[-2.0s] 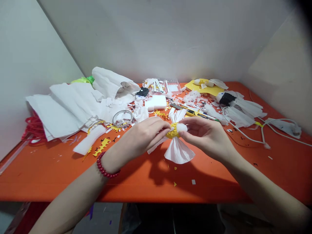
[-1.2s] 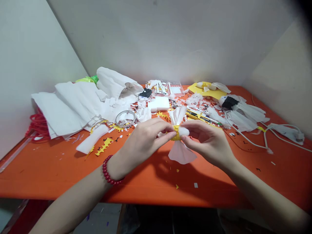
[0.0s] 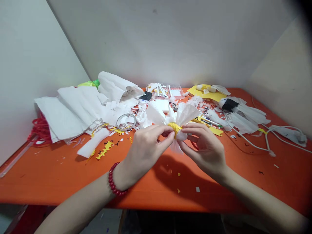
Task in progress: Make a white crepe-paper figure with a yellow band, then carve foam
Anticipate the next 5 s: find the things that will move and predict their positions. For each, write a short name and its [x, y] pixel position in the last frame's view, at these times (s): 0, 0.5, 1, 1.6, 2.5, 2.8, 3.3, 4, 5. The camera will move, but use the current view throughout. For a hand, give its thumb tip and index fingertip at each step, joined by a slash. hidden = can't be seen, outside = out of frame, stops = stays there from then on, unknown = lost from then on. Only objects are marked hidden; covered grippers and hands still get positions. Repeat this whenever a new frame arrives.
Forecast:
right hand: [182, 142]/[181, 133] [182, 143]/[182, 133] [182, 143]/[181, 134] [185, 142]/[187, 133] [186, 143]/[187, 132] [187, 143]/[187, 132] [187, 143]/[187, 133] [186, 143]/[185, 135] [187, 145]/[190, 132]

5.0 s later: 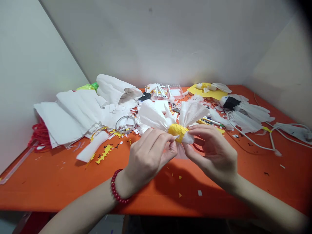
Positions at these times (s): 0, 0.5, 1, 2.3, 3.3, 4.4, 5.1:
white crepe-paper figure with yellow band: [176, 132] [178, 128] [176, 139] [174, 148] stops
small white crepe-paper piece: [142, 121] [142, 121] [142, 121] [145, 96] [173, 105] [174, 113] [176, 102]
left hand: [171, 143]/[173, 144] [146, 130]/[144, 131] [95, 139]/[95, 144] [144, 91]/[142, 94] [160, 108]/[160, 105] [152, 113]/[151, 110] [160, 91]/[161, 98]
right hand: [187, 148]/[189, 135] [192, 132]/[190, 126] [186, 142]/[184, 138] [179, 114]/[177, 114] [177, 110]/[174, 105] [190, 112]/[190, 113] [191, 94]/[183, 103]

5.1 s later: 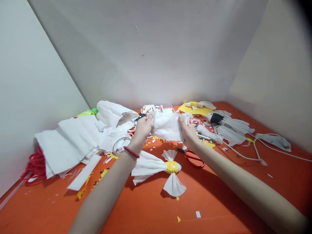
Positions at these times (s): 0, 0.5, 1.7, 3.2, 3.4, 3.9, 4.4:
small white crepe-paper piece: [166, 125] [169, 129] [167, 130] [173, 134] [172, 137] [171, 136] [173, 138]
right hand: [180, 117]/[174, 123] [177, 116]/[171, 122] [172, 125]/[167, 122] [180, 135]/[179, 131] [179, 138]/[174, 132] [181, 137]/[177, 135] [186, 136]/[178, 136]

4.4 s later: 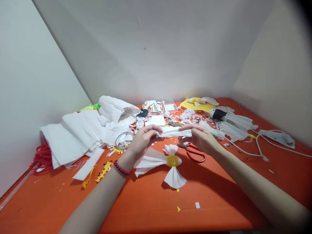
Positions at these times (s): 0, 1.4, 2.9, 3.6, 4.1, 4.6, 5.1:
small white crepe-paper piece: [174, 132] [173, 134] [175, 138] [180, 135] [176, 139] [175, 139] [170, 131]
left hand: [161, 132]/[161, 133] [171, 137]/[171, 128] [172, 139]/[174, 138] [174, 143]/[178, 137] [176, 143]/[175, 136] [175, 141]/[175, 140] [169, 134]/[169, 132]
right hand: [187, 131]/[180, 130] [182, 135]/[178, 121] [179, 144]/[175, 136] [179, 139]/[176, 135] [177, 142]/[177, 138] [178, 141]/[176, 139] [197, 150]/[201, 151]

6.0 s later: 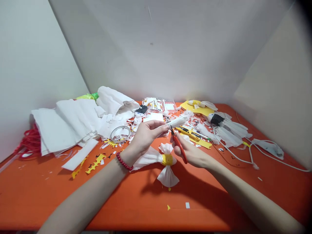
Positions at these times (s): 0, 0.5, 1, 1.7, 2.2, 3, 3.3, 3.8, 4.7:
small white crepe-paper piece: [172, 124] [175, 128] [176, 131] [175, 134] [175, 133] [175, 134] [172, 135] [170, 137] [170, 134]
red-handled scissors: [177, 141] [179, 145] [180, 149] [180, 150] [180, 150] [181, 150] [184, 142] [187, 137] [199, 132]
left hand: [170, 127]/[168, 126] [173, 131]/[172, 130] [174, 134]/[173, 135] [174, 136]/[173, 136] [174, 137]/[173, 134] [175, 138]/[173, 136] [175, 136]/[173, 135] [172, 128]/[172, 135] [168, 131]/[168, 126]
right hand: [170, 147]/[172, 146] [171, 145]/[175, 150] [172, 145]/[178, 155] [172, 147]/[178, 155] [172, 148]/[178, 155] [172, 149]/[181, 157] [177, 141]/[183, 149] [175, 139]/[181, 138] [187, 131]/[192, 133]

